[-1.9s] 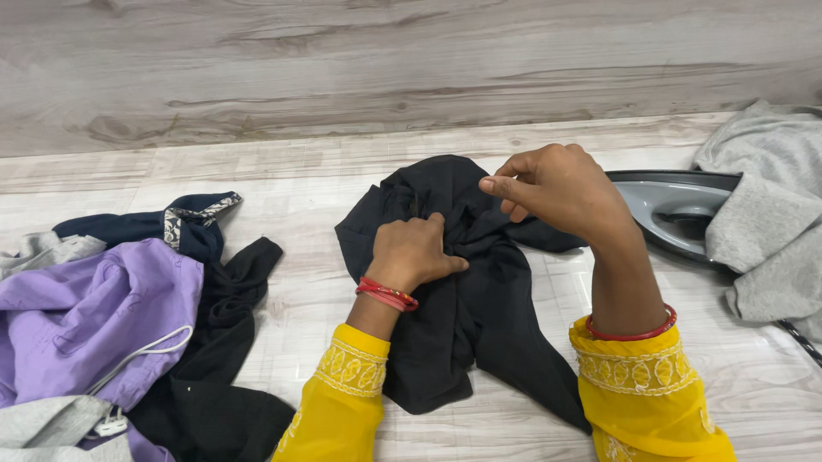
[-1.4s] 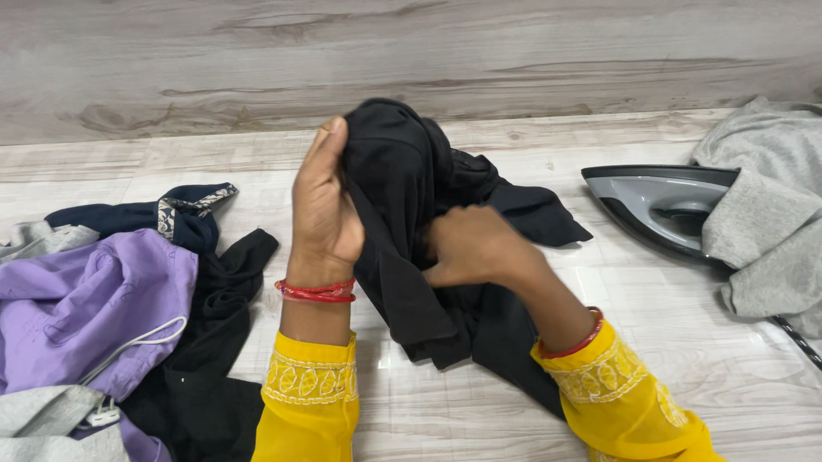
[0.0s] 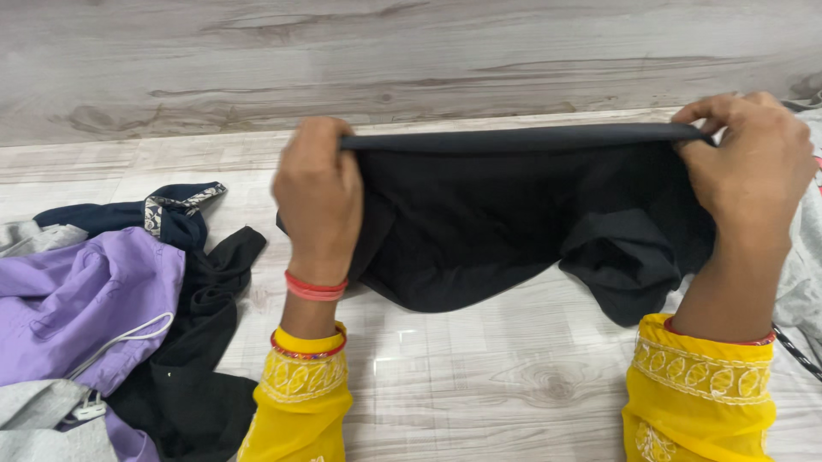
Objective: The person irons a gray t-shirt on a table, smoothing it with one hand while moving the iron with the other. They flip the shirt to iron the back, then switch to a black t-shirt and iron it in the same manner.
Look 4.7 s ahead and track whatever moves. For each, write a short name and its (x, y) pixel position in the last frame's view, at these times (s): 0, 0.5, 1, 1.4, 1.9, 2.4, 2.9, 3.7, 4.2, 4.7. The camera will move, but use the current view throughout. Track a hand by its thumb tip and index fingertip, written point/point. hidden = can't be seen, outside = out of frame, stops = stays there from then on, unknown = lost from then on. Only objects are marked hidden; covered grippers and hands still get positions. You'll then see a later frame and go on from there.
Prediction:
black t-shirt: (495, 212) (432, 199) (415, 54) (434, 240) (449, 211) (447, 218) (434, 225) (509, 213) (484, 218) (484, 218)
gray and black clothes iron: (669, 203) (669, 203) (669, 203) (669, 203) (648, 176) (648, 172) (672, 125) (539, 279) (570, 200) (556, 199)
left hand: (338, 153)/(345, 141) (227, 128)/(230, 120) (88, 222)/(119, 195) (402, 334)/(407, 300) (433, 219)/(424, 180) (416, 236)/(406, 192) (634, 280)/(613, 248) (418, 242)/(417, 237) (389, 217)/(379, 180) (410, 231)/(403, 192)
right hand: (692, 139)/(695, 118) (675, 41)/(646, 26) (708, 49)/(688, 13) (633, 217)/(608, 196) (639, 201)/(634, 194) (621, 225)/(636, 192) (649, 179)/(680, 137) (502, 266)/(491, 221) (544, 169)/(554, 134) (517, 174)/(533, 148)

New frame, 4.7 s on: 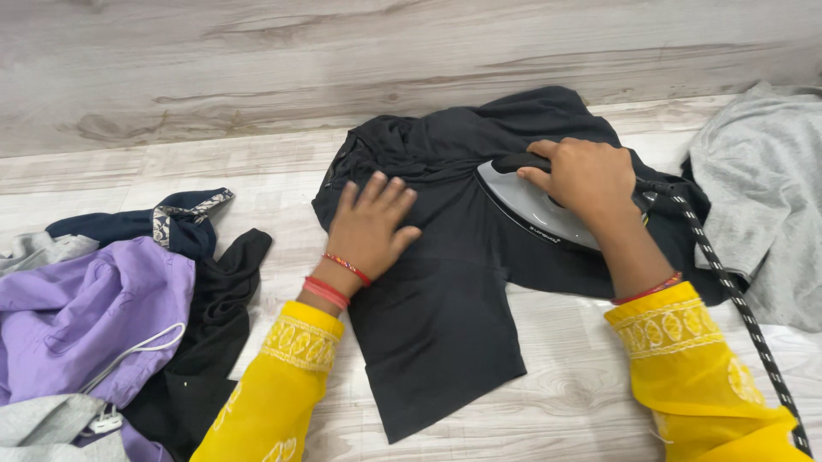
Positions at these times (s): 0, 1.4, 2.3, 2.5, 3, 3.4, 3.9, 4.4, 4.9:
black t-shirt: (482, 225) (482, 225) (482, 225) (482, 225) (482, 225) (482, 225) (482, 225) (482, 225) (465, 258)
gray and black clothes iron: (559, 205) (561, 217) (438, 290) (427, 303) (445, 365) (440, 355) (430, 380) (493, 328) (540, 261)
left hand: (413, 237)/(405, 198) (454, 308)/(442, 258) (364, 238)/(373, 222) (372, 244)/(378, 223) (388, 251)/(377, 218) (391, 249)/(379, 216) (390, 244)/(378, 212) (400, 245)/(384, 210) (510, 381)/(510, 317)
right hand: (519, 179)/(534, 152) (536, 208)/(536, 170) (438, 259)/(410, 233) (436, 292)/(404, 262) (457, 345)/(412, 326) (450, 341)/(408, 313) (445, 352)/(406, 339) (509, 311)/(470, 265) (529, 235)/(522, 195)

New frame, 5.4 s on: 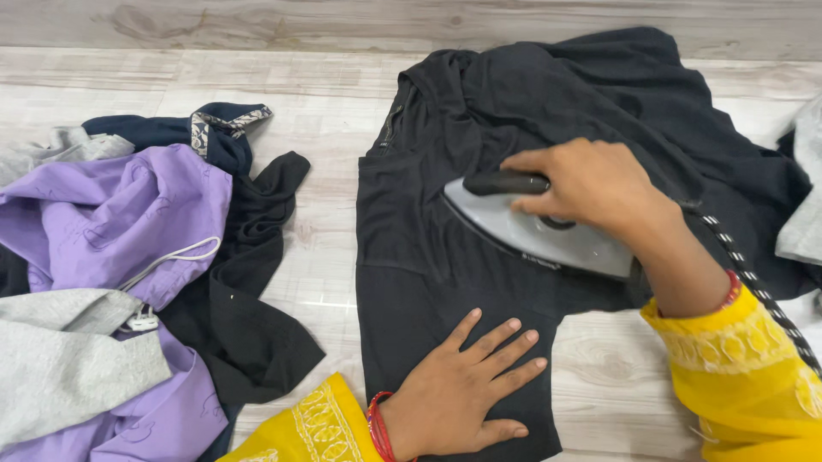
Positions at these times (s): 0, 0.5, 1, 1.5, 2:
black t-shirt: (527, 141) (527, 246) stops
gray and black clothes iron: (546, 225) (573, 195) (604, 177) (566, 205) (541, 225)
left hand: (522, 435)/(538, 362) (483, 201)/(477, 161) (418, 168)/(402, 135) (418, 170)/(407, 137) (406, 168)/(398, 137)
right hand: (520, 212)/(515, 165) (560, 199)/(535, 152) (574, 146)/(594, 102) (529, 175)/(542, 144) (507, 215)/(498, 168)

